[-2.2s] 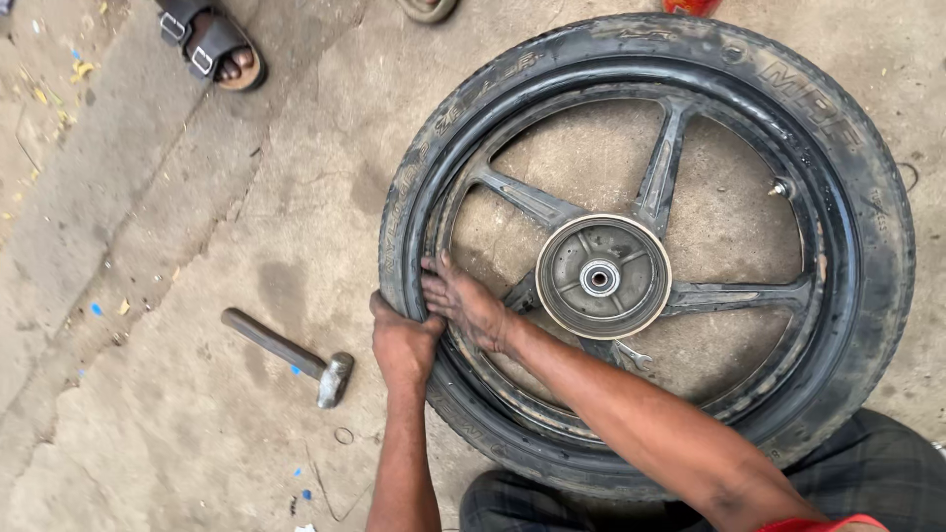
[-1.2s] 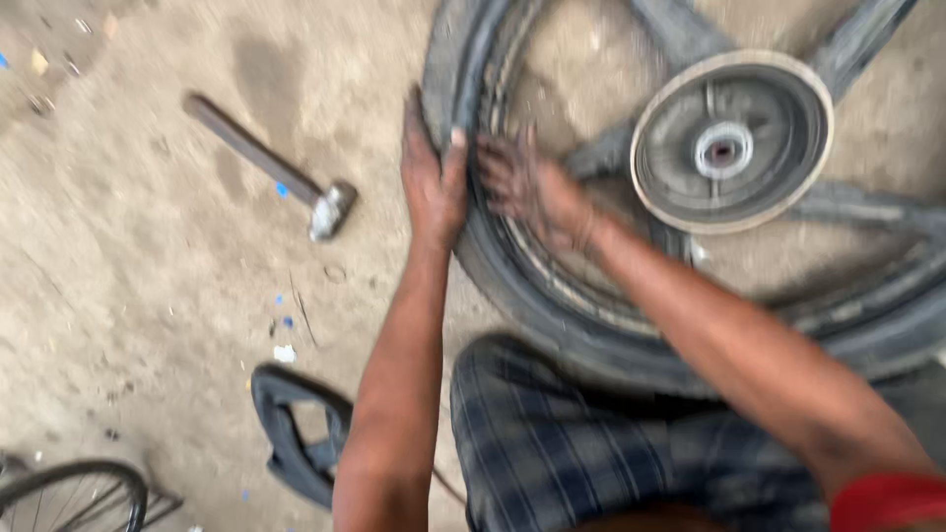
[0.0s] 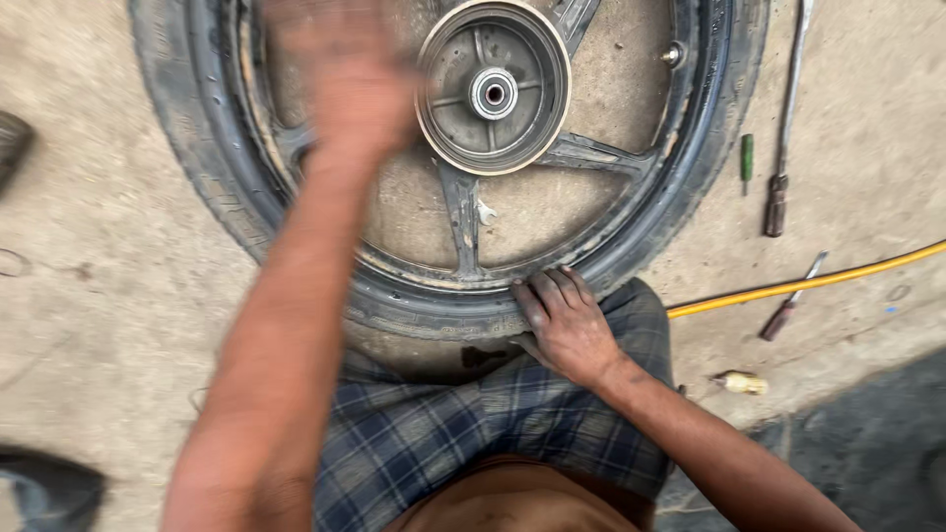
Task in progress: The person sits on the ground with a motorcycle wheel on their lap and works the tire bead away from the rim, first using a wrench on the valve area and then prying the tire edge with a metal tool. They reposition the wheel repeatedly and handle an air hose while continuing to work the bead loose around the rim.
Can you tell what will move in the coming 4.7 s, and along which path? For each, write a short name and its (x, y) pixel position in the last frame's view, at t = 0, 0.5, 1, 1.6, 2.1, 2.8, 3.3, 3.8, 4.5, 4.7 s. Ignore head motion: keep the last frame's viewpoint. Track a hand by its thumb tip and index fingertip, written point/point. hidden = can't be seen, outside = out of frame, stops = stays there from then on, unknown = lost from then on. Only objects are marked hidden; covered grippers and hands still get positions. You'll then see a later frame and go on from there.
motorcycle wheel with tire: (466, 81) (492, 101) (489, 100) (461, 81) (472, 95) (508, 97) (504, 52) (511, 75) (495, 70) (491, 67)
right hand: (521, 346)/(517, 282) (531, 329)/(567, 321) (530, 353)/(548, 317) (491, 317)/(522, 276) (518, 276)/(528, 265) (513, 113)/(519, 112) outside outside/(236, 12) (385, 288)/(394, 244) (391, 318)/(407, 260)

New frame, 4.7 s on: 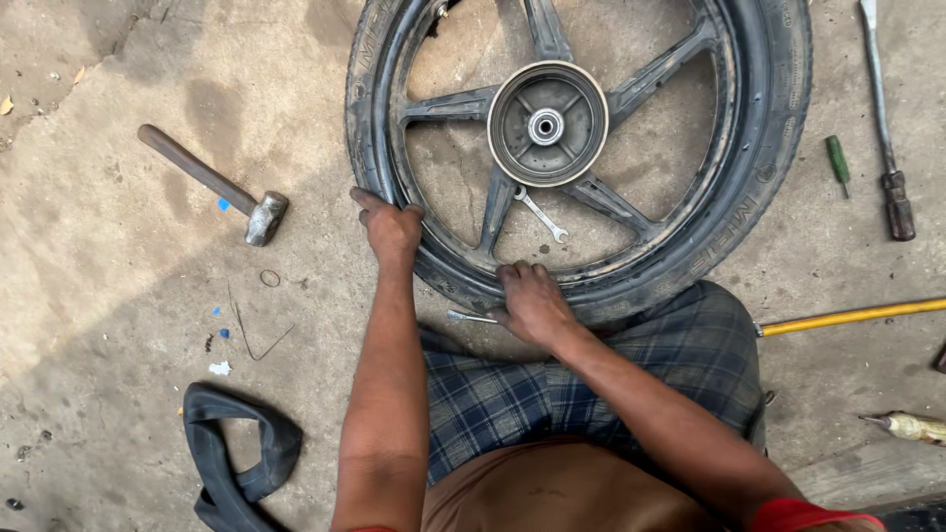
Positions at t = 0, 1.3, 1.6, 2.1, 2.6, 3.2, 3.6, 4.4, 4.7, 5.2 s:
motorcycle wheel with tire: (565, 121) (567, 110) (573, 111) (576, 109) (578, 108) (581, 104) (581, 106) (584, 99) (573, 107) (577, 104)
small green-handled valve tool: (838, 164) (869, 146) (507, 192) (455, 180) (453, 182) (457, 185) (458, 180) (448, 185) stops
left hand: (419, 205)/(339, 184) (400, 169)/(334, 175) (401, 164)/(347, 172) (402, 178)/(353, 198) (406, 179)/(359, 201) (413, 183)/(368, 202) (415, 184)/(370, 202) stops
right hand: (492, 327)/(506, 281) (898, 115)/(897, 116) (542, 170)/(533, 173) (469, 152)/(472, 152) (465, 157)/(467, 155) (481, 191)/(471, 183) (480, 185)/(468, 175) (465, 181)/(460, 173) (453, 182)/(450, 173) (459, 174)/(454, 164)

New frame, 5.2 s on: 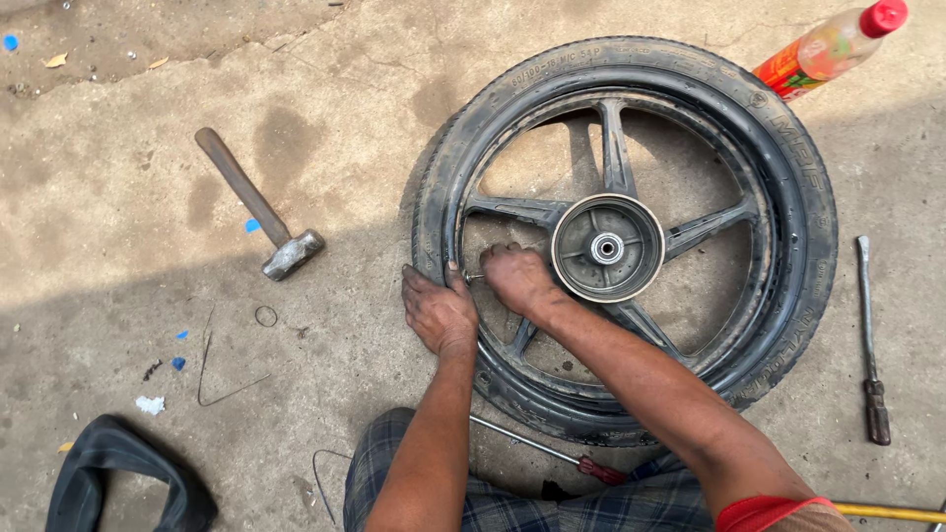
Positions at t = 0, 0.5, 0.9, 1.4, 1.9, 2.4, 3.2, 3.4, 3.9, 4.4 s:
motorcycle wheel with tire: (618, 242) (631, 235) (631, 235) (605, 196) (605, 193) (599, 176) (609, 192) stops
left hand: (453, 263)/(401, 265) (450, 267)/(407, 264) (453, 267)/(411, 266) (465, 239)/(404, 239) (468, 240)/(412, 244) stops
right hand: (495, 269)/(490, 258) (501, 278)/(501, 263) (512, 277)/(512, 270) (491, 252)/(487, 244) (490, 253)/(487, 245) (481, 257)/(480, 247) (476, 266)/(474, 255) (479, 262)/(477, 250) (477, 258)/(480, 252) (478, 262)/(486, 249)

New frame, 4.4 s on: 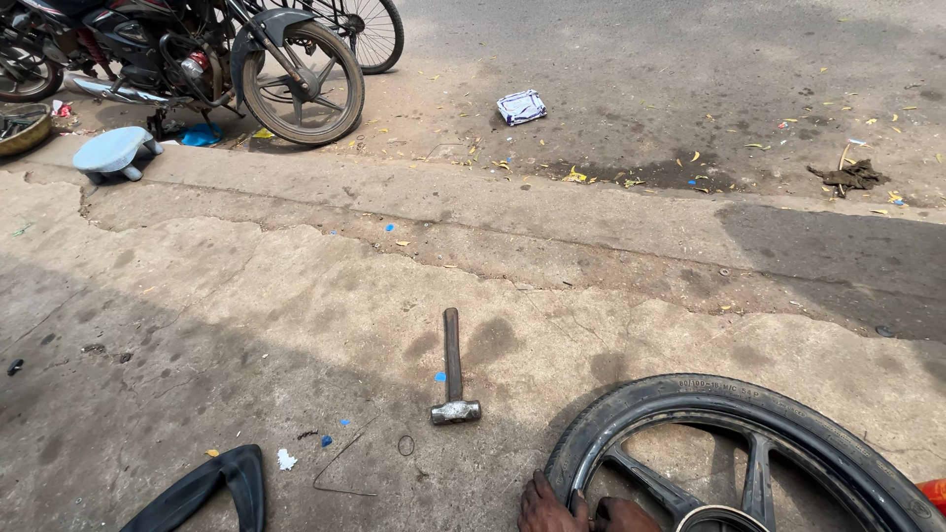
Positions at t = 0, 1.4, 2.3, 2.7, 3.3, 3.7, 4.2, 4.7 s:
motorcycle wheel with tire: (739, 525) outside outside outside (654, 495) (642, 474) outside outside
small green-handled valve tool: hidden (594, 527) outside outside outside stops
left hand: (579, 493)/(530, 468) (574, 497)/(525, 470) (569, 500)/(520, 470) (560, 511)/(506, 464) (536, 468)/(492, 428) (534, 462)/(496, 429) (562, 486)/(515, 418) (562, 513)/(515, 456)
right hand: (582, 517)/(593, 511) (578, 522)/(584, 523) (633, 513)/(615, 508) outside outside outside outside outside

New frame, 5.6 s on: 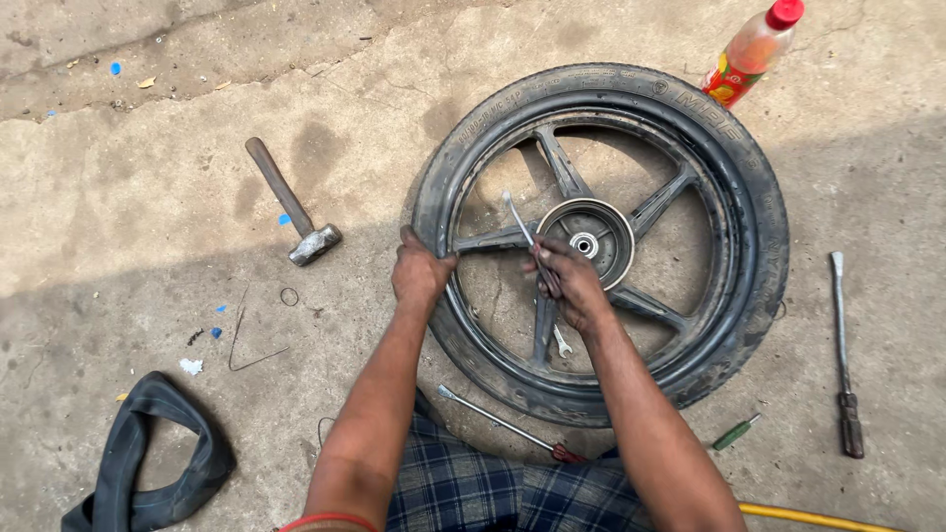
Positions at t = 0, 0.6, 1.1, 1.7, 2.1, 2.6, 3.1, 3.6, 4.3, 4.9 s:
motorcycle wheel with tire: (594, 245) (601, 249) (599, 252) (583, 267) (576, 264) (571, 266) (574, 265) (570, 264) (585, 256) (592, 251)
short flat screwdriver with dark red handle: (532, 245) (502, 216) (496, 213) (569, 186) (560, 187) (562, 186) (566, 185) (566, 181) stops
left hand: (458, 257)/(402, 223) (467, 211)/(423, 171) (457, 218)/(418, 174) (456, 182)/(413, 133) (401, 183)/(377, 146) (402, 183)/(378, 142) (408, 303)/(338, 273) (378, 307)/(341, 295) (434, 448)/(432, 387) (435, 438)/(436, 395)
right hand: (542, 253)/(534, 239) (505, 214)/(494, 205) (498, 216)/(490, 205) (551, 212)/(560, 199) (540, 211)/(552, 196) (543, 211)/(554, 194) (545, 209)/(558, 192) (546, 206)/(560, 191) (545, 204)/(561, 186) (546, 200)/(562, 182)

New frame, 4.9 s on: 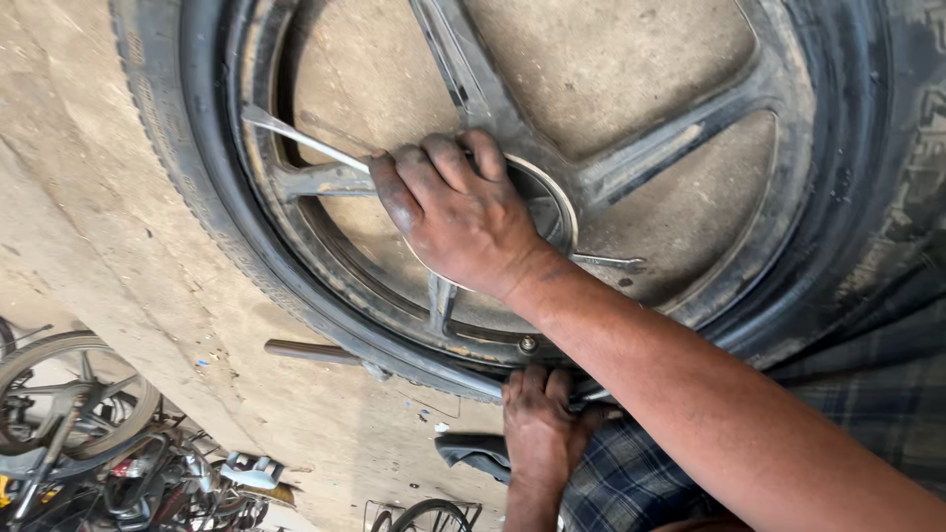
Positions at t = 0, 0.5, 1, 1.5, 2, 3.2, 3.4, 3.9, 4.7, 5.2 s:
motorcycle wheel with tire: (525, 148) (490, 145) (497, 134) (523, 106) (514, 169) (495, 166) (508, 168) (514, 167) (534, 127) (533, 84)
short flat screwdriver with dark red handle: (367, 168) (394, 95) (564, 14) (457, 163) (416, 221) (419, 210) (422, 190) (438, 181) (452, 155) (594, 156)
left hand: (605, 417)/(569, 385) (569, 365)/(530, 330) (517, 331)/(445, 338) (437, 267)/(389, 312) (408, 359)/(380, 344) (579, 401)/(519, 345) (584, 406)/(534, 351) (581, 424)/(548, 380) (510, 354)/(504, 315) (682, 295)/(644, 251)
right hand: (403, 189)/(382, 148) (413, 124)/(404, 81) (587, 61)/(576, 11) (473, 166)/(464, 150) (443, 227)/(443, 206) (439, 205)/(447, 188) (440, 193)/(457, 177) (461, 185)/(486, 170) (473, 170)/(482, 140) (624, 180)/(627, 145)

